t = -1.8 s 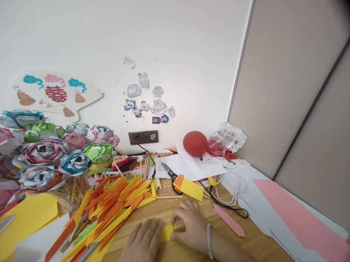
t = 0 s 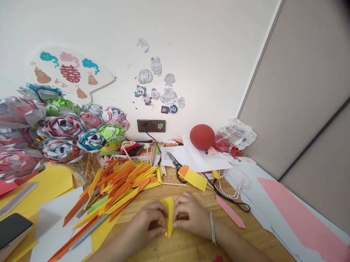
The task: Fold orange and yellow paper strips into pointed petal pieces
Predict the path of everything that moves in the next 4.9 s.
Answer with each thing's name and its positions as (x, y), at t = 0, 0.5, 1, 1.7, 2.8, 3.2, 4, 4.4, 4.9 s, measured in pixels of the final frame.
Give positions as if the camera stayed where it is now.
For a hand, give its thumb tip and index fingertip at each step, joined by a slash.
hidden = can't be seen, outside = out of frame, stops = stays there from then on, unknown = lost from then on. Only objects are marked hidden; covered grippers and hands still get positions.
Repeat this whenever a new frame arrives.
left hand: (166, 228)/(166, 233) (165, 222)/(165, 225) (167, 217)/(165, 221) (166, 218)/(165, 220) (157, 217)/(168, 210) (167, 232)/(173, 212) (168, 225)/(167, 232) (167, 220)/(165, 223) (166, 218)/(165, 222)
right hand: (171, 229)/(174, 224) (169, 222)/(173, 220) (170, 218)/(173, 213) (177, 210)/(175, 210) (179, 211)/(181, 200) (174, 223)/(172, 211) (173, 227)/(173, 225) (172, 220)/(175, 216) (174, 217)/(176, 217)

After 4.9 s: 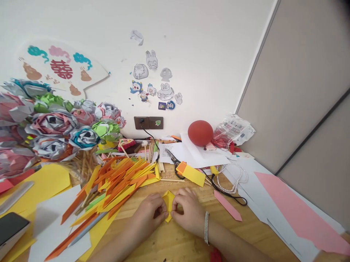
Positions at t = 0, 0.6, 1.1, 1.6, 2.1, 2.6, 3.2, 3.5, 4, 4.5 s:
yellow paper piece: (169, 205) (169, 205) (170, 206) (168, 206) (167, 202) (167, 199) (166, 199) (164, 197) (166, 197) (170, 201)
left hand: (165, 214)/(163, 217) (167, 214)/(164, 217) (166, 212)/(165, 216) (158, 205)/(165, 204) (156, 208)/(161, 212) (158, 204)/(157, 211) (158, 200)/(156, 208) (156, 200)/(155, 205) (152, 200)/(153, 201) (168, 225)/(174, 216)
right hand: (172, 212)/(174, 213) (171, 215)/(174, 209) (174, 209)/(176, 204) (171, 225)/(173, 206) (173, 214)/(176, 207) (174, 205)/(176, 205) (173, 199)/(176, 202) (166, 204)/(166, 205) (185, 205)/(174, 204) (181, 203)/(171, 202)

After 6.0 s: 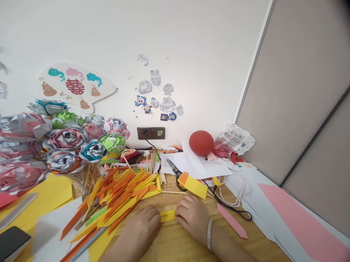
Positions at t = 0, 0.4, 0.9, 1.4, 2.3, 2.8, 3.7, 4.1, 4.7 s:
left hand: (158, 220)/(158, 228) (158, 216)/(159, 224) (160, 217)/(158, 221) (161, 212)/(158, 221) (159, 215)/(156, 220) (162, 217)/(162, 221) (160, 213)/(157, 218) (162, 220)/(158, 222) (161, 220)/(158, 229)
right hand: (174, 216)/(175, 218) (177, 214)/(176, 217) (179, 213)/(177, 216) (178, 214)/(179, 219) (187, 219)/(178, 222) (174, 214)/(177, 216) (174, 213)/(176, 215) (173, 214)/(175, 213) (173, 218)/(175, 221)

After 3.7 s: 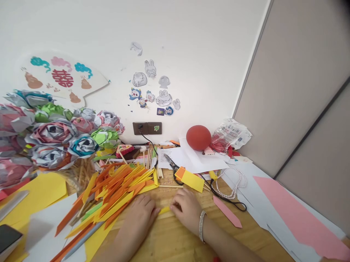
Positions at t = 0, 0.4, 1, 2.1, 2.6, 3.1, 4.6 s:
yellow paper piece: (165, 210) (165, 212) (165, 212) (124, 185) hidden hidden hidden
yellow paper piece: (192, 181) (192, 181) (192, 181) (190, 180) (168, 207) (169, 210) (173, 210)
left hand: (157, 207)/(155, 212) (159, 213)/(156, 216) (158, 213)/(155, 222) (130, 198)/(135, 191) (153, 221)/(163, 214) (169, 232)/(172, 224) (166, 235)/(175, 220)
right hand: (171, 206)/(173, 208) (170, 208)/(172, 206) (170, 211)/(172, 214) (196, 184)/(191, 187) (178, 202)/(176, 206) (174, 212)/(172, 211) (186, 220)/(179, 201)

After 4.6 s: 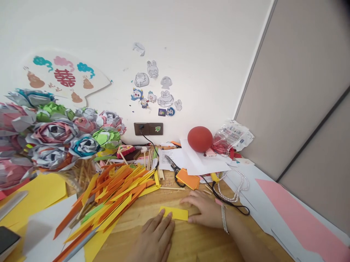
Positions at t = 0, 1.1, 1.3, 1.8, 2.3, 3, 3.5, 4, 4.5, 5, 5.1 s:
yellow paper piece: (174, 213) (169, 222) (170, 225) (169, 222) (169, 222) (171, 222) (170, 223) (169, 221) (176, 224) (170, 222) (170, 222)
left hand: (168, 239)/(177, 224) (165, 231)/(165, 240) (166, 234)/(166, 246) (163, 231)/(164, 239) (167, 230)/(166, 235) (167, 232)/(165, 236) (167, 232)/(165, 235) (154, 217)/(168, 208) (160, 239)/(176, 231) (168, 233)/(170, 241) (168, 231)/(167, 239)
right hand: (187, 223)/(180, 204) (175, 234)/(174, 233) (174, 239)/(174, 236) (172, 232)/(175, 229) (172, 231)/(174, 229) outside/(170, 258) (187, 248)/(173, 241) (180, 245)/(174, 242) (180, 218)/(175, 202) (175, 236)/(175, 235) (174, 235)/(174, 232)

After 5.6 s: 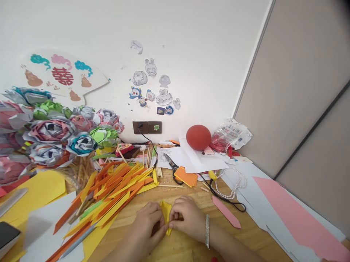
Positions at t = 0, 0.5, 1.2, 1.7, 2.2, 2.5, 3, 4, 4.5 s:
yellow paper piece: (167, 216) (167, 215) (168, 217) (166, 216) (168, 211) (167, 209) (168, 209) (167, 209) (162, 205)
left hand: (166, 223)/(162, 231) (165, 222)/(163, 227) (164, 224)/(163, 227) (158, 215)/(155, 212) (159, 218)/(162, 218) (159, 214)/(158, 223) (159, 210)/(158, 217) (155, 210)/(153, 211) (150, 206)/(148, 202)
right hand: (166, 227)/(170, 223) (170, 235)/(166, 233) (184, 219)/(175, 222) (173, 240)/(167, 241) (175, 220)/(179, 216) (175, 214)/(177, 215) (174, 211)/(174, 211) (185, 216)/(173, 222) (182, 212)/(169, 206)

